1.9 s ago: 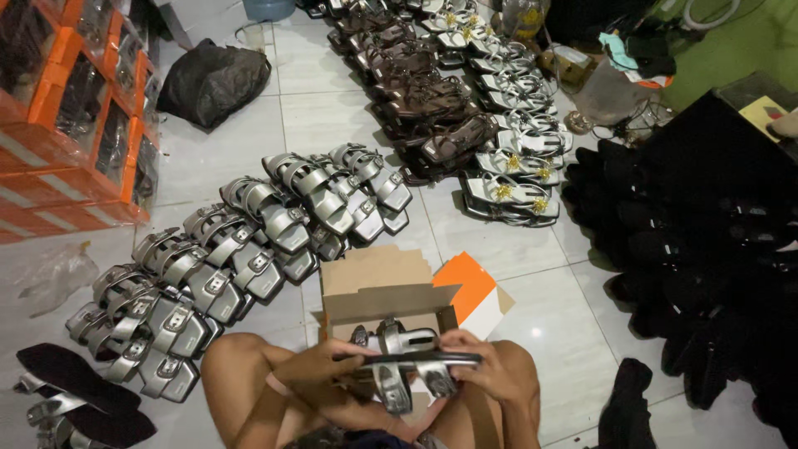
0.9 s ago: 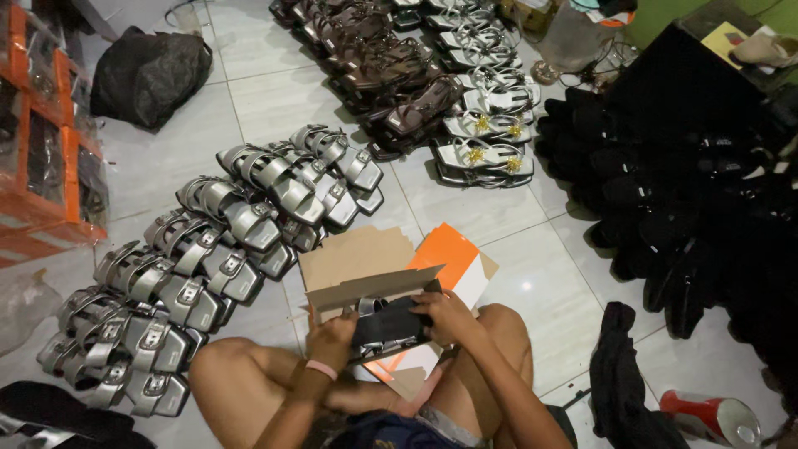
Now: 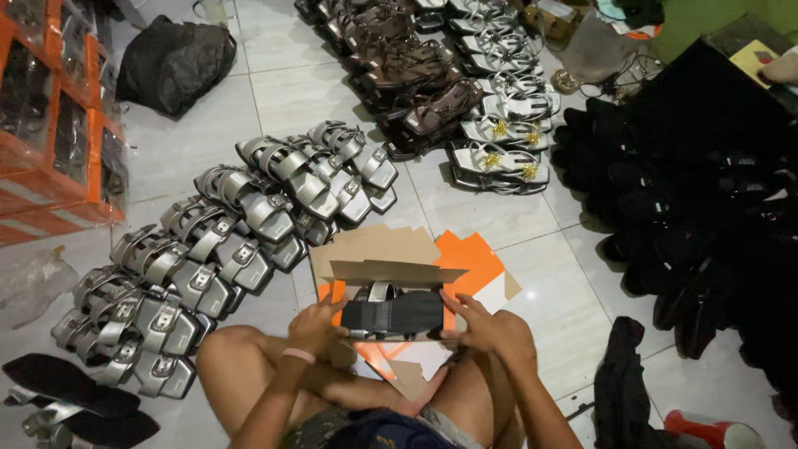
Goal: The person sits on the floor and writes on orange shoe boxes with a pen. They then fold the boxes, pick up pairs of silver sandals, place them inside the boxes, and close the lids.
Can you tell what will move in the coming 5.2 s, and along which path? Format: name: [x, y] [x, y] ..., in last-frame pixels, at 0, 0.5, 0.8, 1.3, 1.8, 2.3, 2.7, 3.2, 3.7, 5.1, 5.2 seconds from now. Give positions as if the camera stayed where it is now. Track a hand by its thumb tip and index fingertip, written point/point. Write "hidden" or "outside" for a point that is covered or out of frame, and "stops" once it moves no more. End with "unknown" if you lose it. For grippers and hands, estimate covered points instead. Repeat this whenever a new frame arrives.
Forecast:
orange shoe box: [393, 306] [388, 307] [388, 308] [384, 303] [382, 310] [383, 312] [388, 312] [392, 308] [387, 308] outside outside
left hand: [341, 335]/[344, 300] [344, 331]/[339, 293] [355, 327]/[340, 292] [354, 325]/[340, 289] [349, 335]/[338, 307] [362, 347]/[367, 328] [369, 343]/[374, 329] [388, 335]/[378, 327] [381, 335]/[380, 329] outside outside
right hand: [447, 336]/[447, 295] [433, 339]/[445, 295] [424, 323]/[440, 287] [372, 254]/[365, 217] [417, 336]/[395, 309] [422, 347]/[404, 317] [418, 356]/[404, 327] [400, 335]/[412, 332] [403, 335]/[401, 326] [405, 360]/[405, 355] [403, 361]/[402, 355]

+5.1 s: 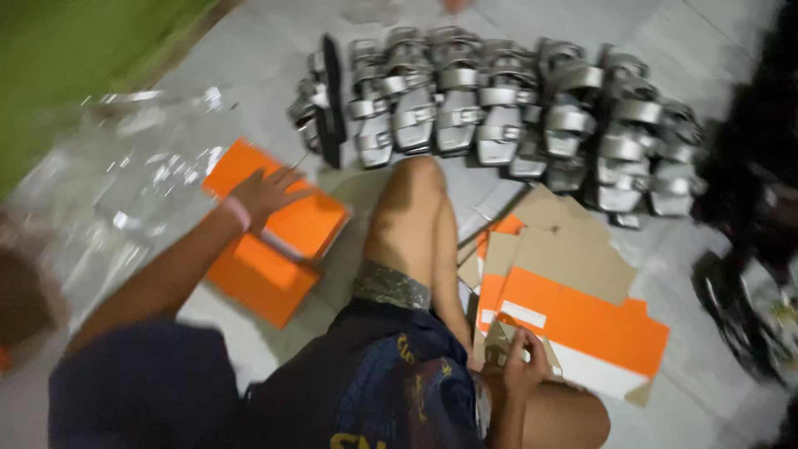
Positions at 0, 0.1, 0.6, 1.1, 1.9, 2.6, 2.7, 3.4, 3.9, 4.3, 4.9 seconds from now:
orange shoe box: [277, 200] [293, 216] [466, 306] [466, 306] [466, 306] [466, 306] [466, 306] [466, 306] [466, 306] [466, 306] hidden
orange shoe box: [574, 312] [574, 312] [574, 312] [590, 314] [575, 302] [575, 313] [578, 313] [569, 323] [571, 298] stops
silver sandal with black sole: [569, 106] [569, 106] [569, 106] [569, 106] [569, 106] [569, 106] [569, 106] [569, 106] [569, 106] [562, 91] [598, 119]
left hand: [266, 226]/[310, 188] [261, 237]/[305, 209] [452, 294]/[477, 287] [523, 353]/[546, 357] [514, 265]/[547, 257] [534, 287]/[556, 252] [535, 291]/[555, 257] [531, 289]/[533, 264] [530, 200]/[529, 197] [543, 129]/[536, 127] [547, 136]/[550, 129]
right hand: [519, 334]/[521, 330] [517, 332]/[519, 327] [527, 341]/[532, 335] [551, 399]/[556, 396] [565, 313]/[600, 316] [572, 348]/[583, 341] [571, 349]/[582, 342] [582, 340]/[624, 338] [566, 365]/[595, 357] [571, 370]/[603, 372] [763, 337]/outside

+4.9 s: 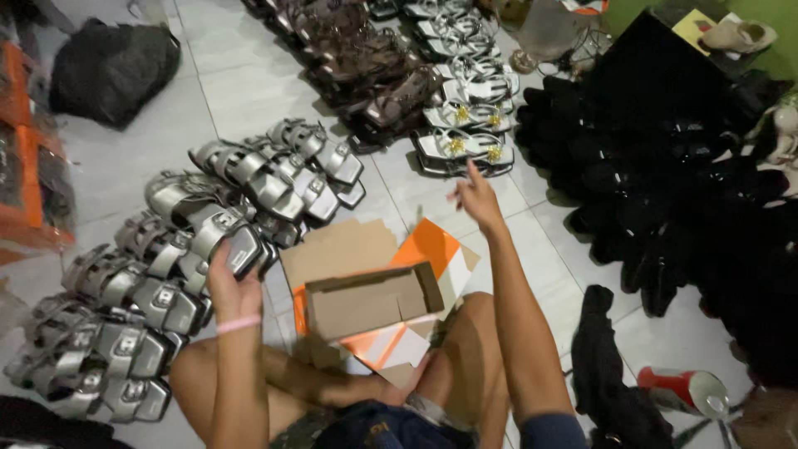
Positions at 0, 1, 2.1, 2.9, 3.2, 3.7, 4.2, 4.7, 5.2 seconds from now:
orange shoe box: [372, 303] [372, 303] [372, 303] [372, 303] [365, 291] [366, 297] [363, 297] [359, 299] [355, 294]
silver sandal with black sole: [206, 220] [405, 351] [359, 296] stops
silver sandal with black sole: [219, 237] [406, 363] [401, 315] [371, 293] [367, 297] stops
left hand: [223, 240]/[222, 232] [336, 328]/[342, 315] [353, 310]/[365, 291] [330, 311]/[338, 279] [320, 315]/[327, 292] [308, 326]/[319, 309] [321, 317]/[323, 303] [331, 321]/[324, 301] [324, 314]/[299, 287]
right hand: [459, 183]/[470, 157] [473, 353]/[453, 329] [451, 330]/[429, 306] [410, 296]/[406, 277] [414, 298]/[405, 278] [422, 304]/[409, 281] [408, 303]/[400, 271] [398, 306]/[402, 274] [344, 245]/[324, 217]

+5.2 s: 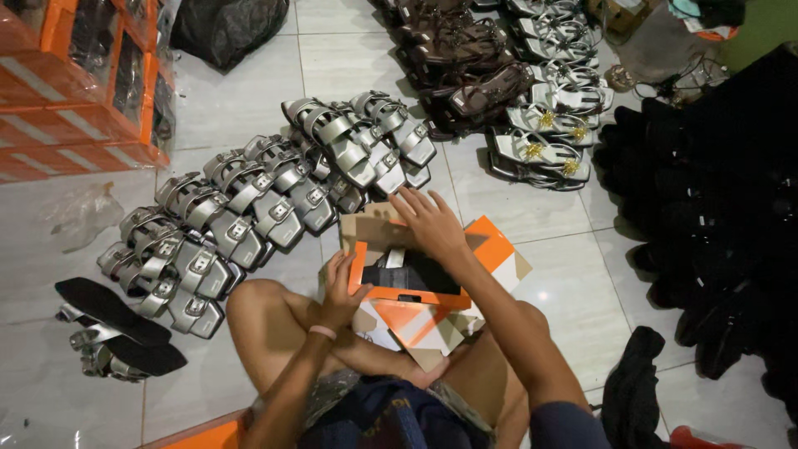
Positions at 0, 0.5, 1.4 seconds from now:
left hand: [369, 288]/[352, 256] [382, 309]/[384, 289] [397, 312]/[398, 310]
right hand: [404, 225]/[392, 194] [440, 308]/[421, 281] [422, 324]/[420, 318]

